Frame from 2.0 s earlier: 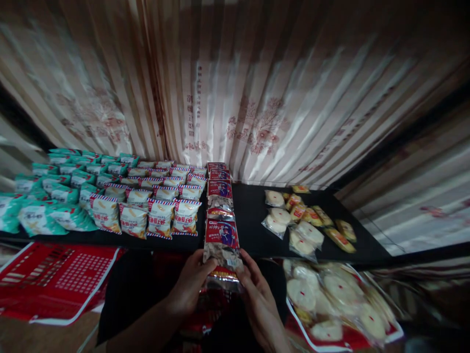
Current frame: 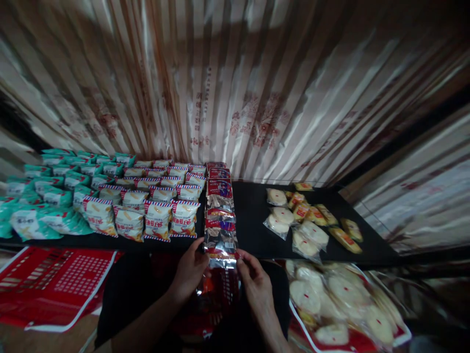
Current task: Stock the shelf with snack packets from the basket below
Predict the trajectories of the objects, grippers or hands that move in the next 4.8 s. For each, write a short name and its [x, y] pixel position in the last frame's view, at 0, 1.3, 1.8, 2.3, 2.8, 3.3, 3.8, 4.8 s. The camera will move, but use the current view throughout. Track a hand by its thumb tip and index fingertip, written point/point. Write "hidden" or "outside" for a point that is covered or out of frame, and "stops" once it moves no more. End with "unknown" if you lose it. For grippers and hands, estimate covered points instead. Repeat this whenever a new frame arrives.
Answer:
red and silver snack packet: hidden hidden hidden hidden [181, 287] [213, 315] [237, 304] [226, 262]
right hand: [239, 259]/[237, 254] [190, 279]/[192, 280] unknown

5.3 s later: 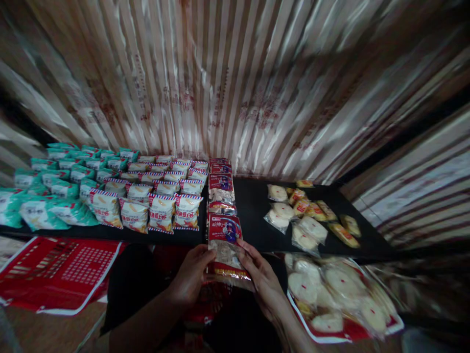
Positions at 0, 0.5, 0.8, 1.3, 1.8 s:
red and silver snack packet: [227, 250] [273, 251] [286, 244] [245, 209] [223, 209]
left hand: [220, 251]/[216, 253] [203, 234]/[206, 235] [223, 214]/[225, 204] [219, 217]/[220, 203] [206, 221]/[216, 216]
right hand: [240, 253]/[235, 240] [287, 259]/[289, 238] [298, 255]/[303, 237] [257, 213]/[261, 202] [233, 208]/[232, 201]

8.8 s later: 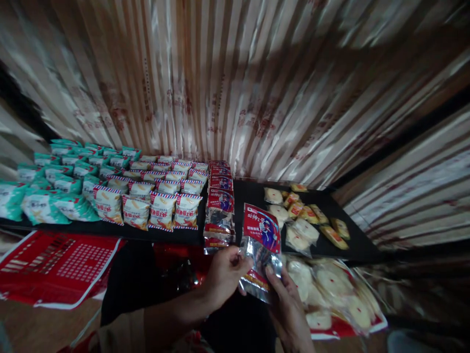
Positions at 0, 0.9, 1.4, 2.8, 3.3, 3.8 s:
red and silver snack packet: [261, 253] [244, 204] [223, 210] [224, 211] [226, 167] [221, 168]
left hand: [258, 258]/[251, 264] [232, 214]/[231, 214] [217, 228]/[216, 219] [213, 226]/[216, 216] [220, 175]/[222, 174] [218, 175]/[219, 177]
right hand: [266, 266]/[263, 253] [249, 211]/[250, 203] [235, 218]/[242, 205] [235, 221]/[234, 210] [234, 174]/[232, 167] [229, 173]/[225, 172]

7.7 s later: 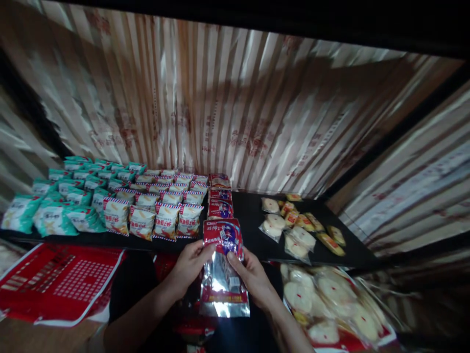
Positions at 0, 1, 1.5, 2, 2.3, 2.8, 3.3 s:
red and silver snack packet: [224, 268] [232, 191] [223, 186] [222, 188] stops
left hand: [218, 244]/[221, 248] [230, 202]/[228, 201] [224, 194]/[224, 190] [223, 197]/[223, 190] [223, 197]/[223, 191] [225, 199]/[225, 193] [222, 201]/[224, 198]
right hand: [229, 254]/[223, 250] [236, 188]/[237, 186] [232, 185]/[233, 180] [228, 188]/[228, 183] [229, 190]/[227, 184] [230, 192]/[226, 187] [234, 192]/[230, 188]

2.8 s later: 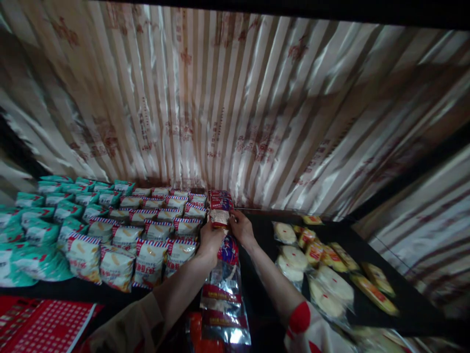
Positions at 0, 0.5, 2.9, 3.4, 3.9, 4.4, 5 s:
left hand: [224, 233]/[225, 224] [221, 238]/[223, 234] unknown

